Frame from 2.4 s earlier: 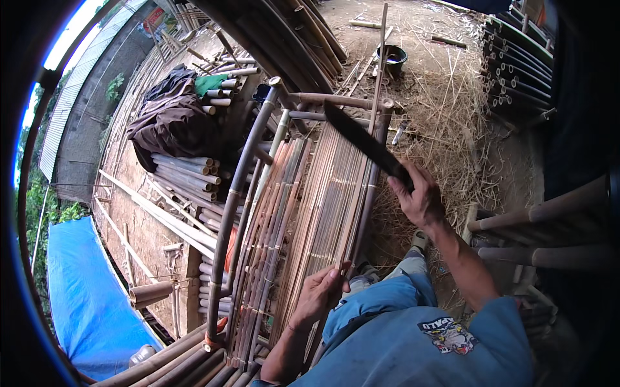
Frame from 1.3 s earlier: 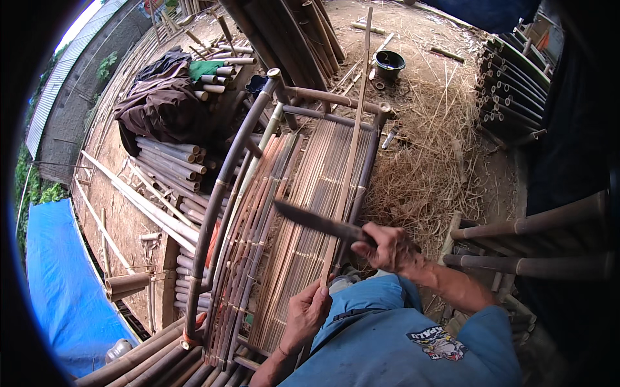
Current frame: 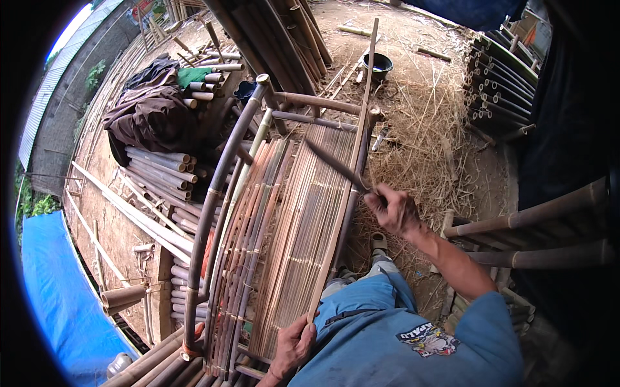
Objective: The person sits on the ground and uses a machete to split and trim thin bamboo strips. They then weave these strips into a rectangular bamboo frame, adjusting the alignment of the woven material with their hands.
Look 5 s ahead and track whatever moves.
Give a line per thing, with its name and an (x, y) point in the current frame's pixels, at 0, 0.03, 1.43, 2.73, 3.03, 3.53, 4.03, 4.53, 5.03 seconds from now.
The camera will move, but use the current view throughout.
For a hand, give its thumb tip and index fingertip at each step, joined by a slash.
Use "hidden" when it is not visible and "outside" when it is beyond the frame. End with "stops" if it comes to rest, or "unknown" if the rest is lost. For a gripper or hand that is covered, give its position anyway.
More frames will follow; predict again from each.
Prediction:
machete with wooden handle: (349, 174) (356, 162) (318, 268) (413, 110) (469, 150) (375, 127) (342, 183) (367, 201) (300, 266)
thin pale bamboo strip: (351, 182) (350, 183) (328, 174) (327, 187) (331, 177) (353, 185) (357, 195) (334, 234) (300, 286)
left hand: (313, 325)/(316, 314) (313, 326)/(316, 314) (304, 305)/(316, 290) (307, 318)/(301, 308) (330, 268)/(332, 271) (345, 276)/(355, 288) (361, 272)/(368, 278) (331, 327)/(330, 315) (302, 373)/(298, 370)
right hand: (367, 199)/(377, 198) (371, 189)/(379, 192) (334, 273)/(352, 251) (403, 122)/(404, 133) (467, 144)/(471, 148) (384, 145)/(390, 152) (370, 203)/(372, 200) (366, 201)/(363, 190) (305, 258)/(300, 255)

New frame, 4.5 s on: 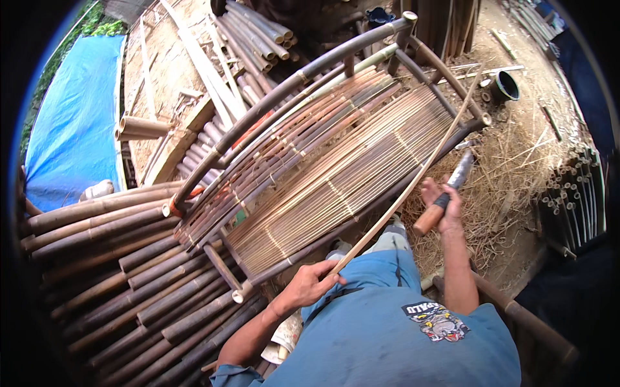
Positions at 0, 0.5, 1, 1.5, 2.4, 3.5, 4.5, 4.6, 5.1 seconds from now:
machete with wooden handle: (449, 189) (361, 197) (313, 181) (372, 104) (386, 85) (360, 159) stops
thin pale bamboo strip: (405, 193) (334, 216) (195, 184) (308, 145) (308, 145) (275, 207) hidden hidden hidden
left hand: (337, 277)/(344, 264) (270, 298)/(268, 292) (228, 182)/(222, 172) (204, 202)/(214, 192) (179, 246)/(184, 241) (253, 218)/(256, 223) (246, 222)/(238, 227) (247, 224)/(240, 228) (253, 217)/(249, 217)
right hand: (443, 187)/(444, 175) (356, 193)/(352, 187) (303, 189)/(305, 198) (365, 110)/(362, 115) (384, 92)/(386, 98) (301, 187)/(297, 177) (296, 185)/(304, 178) (292, 187)/(301, 182) (303, 177)/(304, 172)

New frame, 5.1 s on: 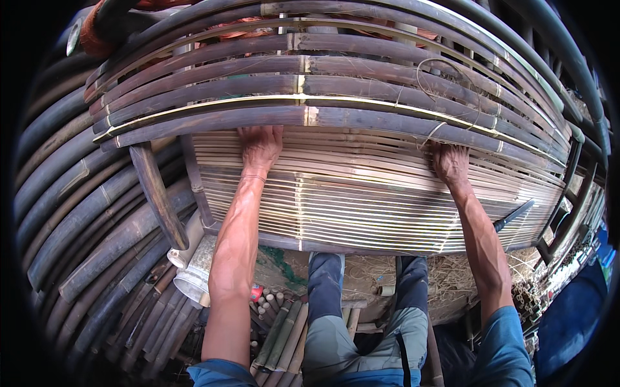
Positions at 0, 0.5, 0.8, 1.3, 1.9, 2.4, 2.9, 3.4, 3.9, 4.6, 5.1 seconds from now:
machete with wooden handle: (507, 219) (507, 219) (507, 219) (501, 217) (502, 219) (508, 216) (507, 220) (507, 220) (507, 220) (484, 320) (425, 374)
wide dark bamboo slat: (358, 119) (358, 119) (358, 119) (400, 121) (357, 123) (354, 122) (374, 135) (427, 208) outside hidden hidden
left hand: (280, 122)/(269, 112) (274, 126)/(265, 124) (293, 132)/(314, 136) (282, 112)/(303, 110) (337, 101)/(337, 104) (361, 103)/(359, 99) (324, 126)/(336, 125) (400, 360)/(383, 348) (575, 291)/(550, 282) unknown
right hand: (433, 142)/(438, 132) (429, 145)/(435, 141) (461, 215)/(482, 202) (474, 220)/(476, 225) (478, 222)/(480, 225) (484, 215)/(497, 212) (488, 182)/(477, 178) (489, 275)/(483, 266) (488, 227)/(494, 228) (454, 330)/(456, 323) (417, 369)/(416, 363)

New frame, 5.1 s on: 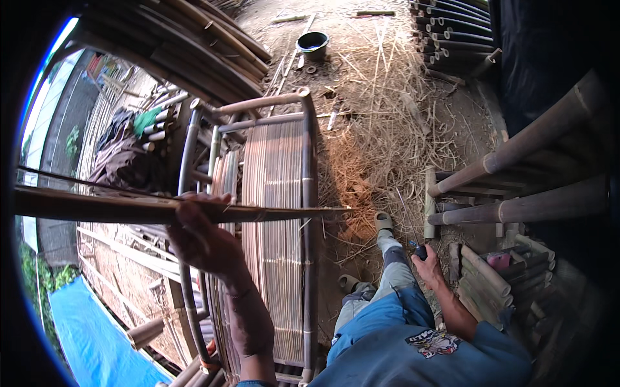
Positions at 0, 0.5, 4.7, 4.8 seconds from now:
machete with wooden handle: (417, 247) (418, 176) (388, 202) (395, 235)
wide dark bamboo slat: (174, 210) (309, 68) (255, 271) (218, 300)
left hand: (179, 204)/(189, 197) (336, 79)/(335, 77) (181, 316)/(198, 303) (175, 327)/(187, 315)
right hand: (413, 256)/(420, 249) (425, 206)/(430, 206) (384, 205)/(376, 212) (399, 228)/(394, 242)

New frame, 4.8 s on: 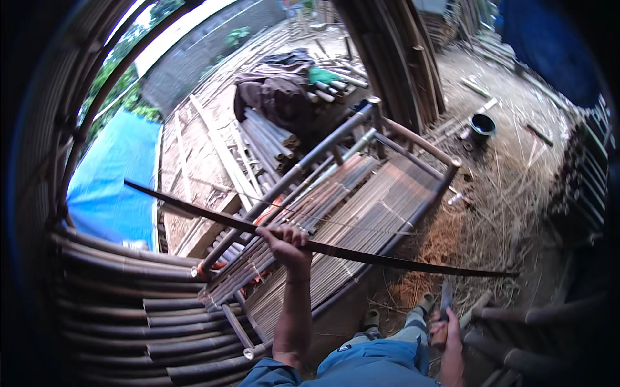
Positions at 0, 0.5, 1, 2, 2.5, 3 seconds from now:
machete with wooden handle: (444, 308) (442, 213) (474, 172) (524, 197) (566, 173) (562, 215)
wide dark bamboo slat: (310, 246) (276, 148) (393, 191) (478, 206) (548, 158) (576, 169)
left hand: (256, 233)/(277, 234) (278, 174)/(295, 194) (365, 254)/(358, 268) (442, 251)/(431, 273) unknown
right hand: (448, 306)/(437, 314) (458, 265)/(475, 239) (488, 196)/(501, 167) (525, 202)/(508, 190) (575, 164)/(553, 153) (539, 226)/(539, 220)

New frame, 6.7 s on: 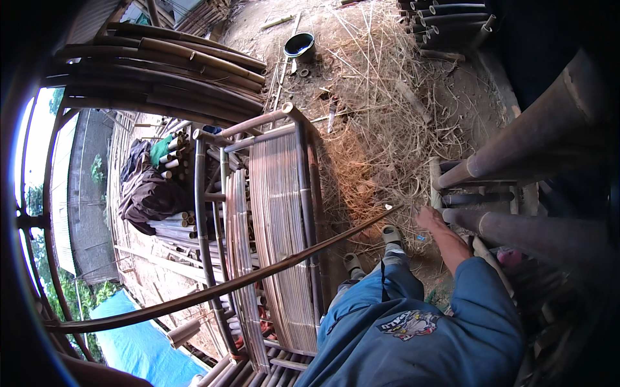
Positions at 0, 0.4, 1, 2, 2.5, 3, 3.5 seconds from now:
machete with wooden handle: (426, 211) (411, 187) (291, 232) (322, 201) (375, 180) (385, 281) (340, 236)
wide dark bamboo slat: hidden (143, 242) (281, 236) (276, 320) (251, 285) (240, 292) (250, 301)
right hand: (417, 217)/(423, 216) (403, 210)/(401, 205) (282, 230)/(276, 225) (311, 203)/(312, 205) (365, 182)/(370, 183) (376, 273)/(380, 272) (331, 236)/(334, 231)

